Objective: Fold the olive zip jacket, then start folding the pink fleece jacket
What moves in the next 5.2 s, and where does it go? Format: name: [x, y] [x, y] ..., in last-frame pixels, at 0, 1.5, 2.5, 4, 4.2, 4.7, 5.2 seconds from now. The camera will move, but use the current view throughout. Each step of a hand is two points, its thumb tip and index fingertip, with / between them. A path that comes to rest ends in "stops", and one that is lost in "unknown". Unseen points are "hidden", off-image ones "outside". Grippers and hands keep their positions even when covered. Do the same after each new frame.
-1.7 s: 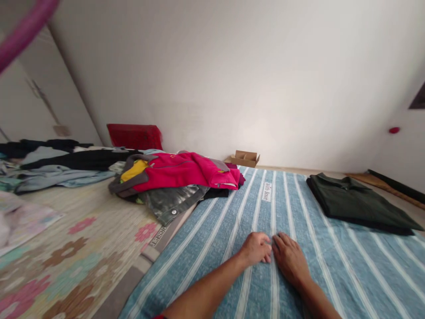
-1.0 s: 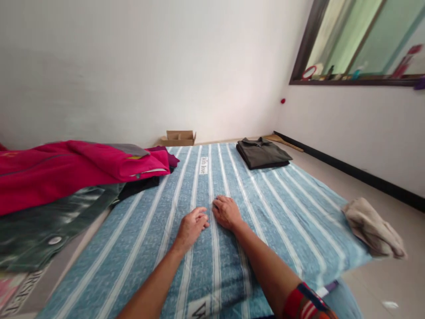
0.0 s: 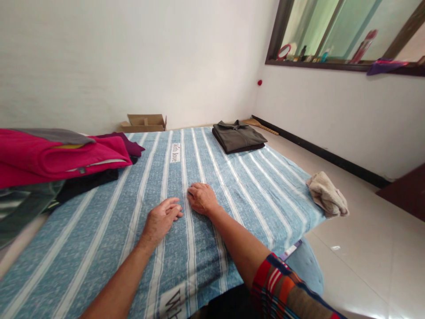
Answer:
pink and grey fleece jacket: [43, 158] [43, 158] hidden [53, 244] [47, 243] outside hidden
left hand: [182, 206]/[181, 201] [73, 184]/[45, 184] unknown
right hand: [188, 195]/[189, 197] [189, 206]/[187, 203] [189, 207]/[188, 204] [190, 209]/[187, 206] [192, 209]/[187, 205] [191, 208]/[187, 203] [193, 204]/[190, 200]

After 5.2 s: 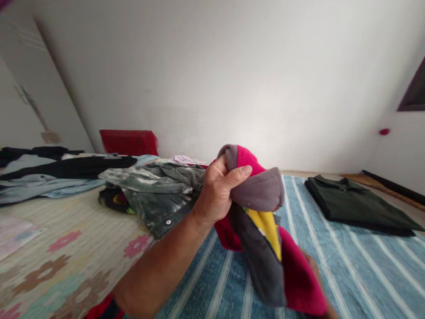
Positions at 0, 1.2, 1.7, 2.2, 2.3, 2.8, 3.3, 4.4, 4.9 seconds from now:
pink and grey fleece jacket: [262, 222] [258, 243] [263, 247] [274, 260] [271, 263] [281, 271] [265, 229] [257, 235] [256, 231]
left hand: [250, 168]/[250, 161] [240, 201]/[241, 180] [257, 213]/[261, 209] unknown
right hand: [289, 254]/[283, 247] [295, 276]/[288, 264] [320, 281]/[316, 276] [312, 215]/[312, 205] [306, 216]/[306, 206] [286, 202]/[287, 191] [247, 272]/[273, 227] [290, 224]/[294, 206] [306, 232]/[299, 214]

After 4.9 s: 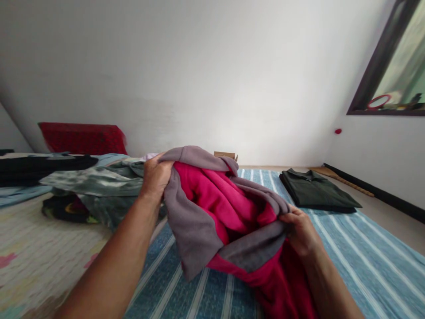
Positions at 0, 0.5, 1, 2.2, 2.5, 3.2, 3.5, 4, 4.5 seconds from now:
pink and grey fleece jacket: [234, 226] [249, 208] [247, 195] [243, 206] [247, 218] [245, 227] [243, 225] [242, 229] [239, 226]
right hand: [279, 221]/[273, 207] [359, 185]/[356, 178] [300, 161]/[305, 159] [301, 219]/[311, 225] [312, 232]/[323, 242] [319, 250]/[331, 256] [323, 252]/[337, 259] [322, 255]/[327, 254] [318, 254]/[315, 235]

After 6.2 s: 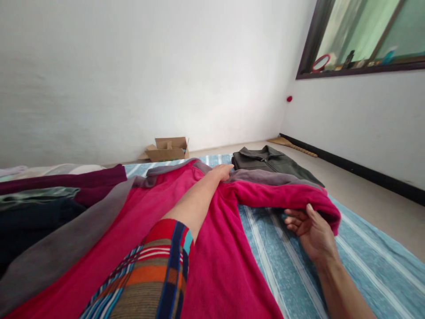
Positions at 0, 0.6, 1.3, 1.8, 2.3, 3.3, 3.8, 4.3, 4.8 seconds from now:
pink and grey fleece jacket: [189, 235] [191, 232] [190, 232] [191, 232] [186, 238] [178, 242] [177, 243] [175, 248] [169, 263]
left hand: [228, 178]/[233, 171] [228, 168]/[231, 165] [213, 168]/[211, 162] [216, 169]/[214, 163] [225, 189]/[223, 186] [225, 205]/[225, 198] [229, 209]/[224, 199] [231, 209]/[227, 199] [230, 212]/[228, 202]
right hand: [303, 205]/[295, 206] [322, 204]/[311, 204] [321, 205]/[311, 208] [320, 206]/[312, 208] [319, 207]/[312, 209] [235, 204]/[237, 211] [244, 207]/[243, 203] [244, 209]/[246, 206] [248, 236]/[248, 241]

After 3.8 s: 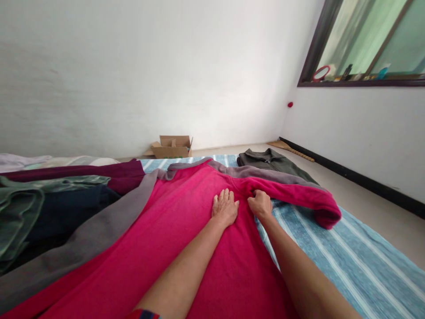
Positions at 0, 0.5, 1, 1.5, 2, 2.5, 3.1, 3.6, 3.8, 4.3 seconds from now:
pink and grey fleece jacket: [193, 229] [191, 232] [188, 243] [186, 254] [187, 247] [189, 237] stops
left hand: [237, 201]/[232, 193] [239, 201]/[234, 193] [239, 203]/[236, 196] [243, 216]/[242, 206] [242, 219]/[242, 207] [243, 221]/[245, 209] [240, 223]/[251, 220] [241, 224]/[248, 227] [251, 230]/[250, 222] [248, 237]/[252, 221]
right hand: [251, 200]/[249, 197] [250, 202]/[252, 200] [255, 223]/[255, 227] [269, 248]/[266, 251] [250, 210]/[253, 215] [252, 207]/[254, 208] stops

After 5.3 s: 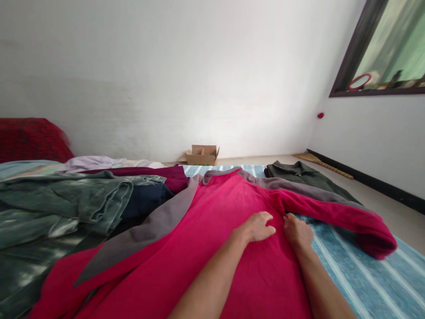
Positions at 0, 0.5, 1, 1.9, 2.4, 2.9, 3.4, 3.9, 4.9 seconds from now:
pink and grey fleece jacket: [219, 237] [229, 228] [229, 225] [229, 222] [229, 222] [228, 222] [228, 221] [228, 221] [223, 243]
left hand: [272, 229]/[271, 221] [206, 184]/[203, 179] [203, 178]/[198, 169] [218, 180]/[216, 176] [225, 182]/[218, 177] [234, 185]/[227, 178] [236, 185]/[230, 179] [240, 190]/[233, 184] [219, 232]/[221, 219]

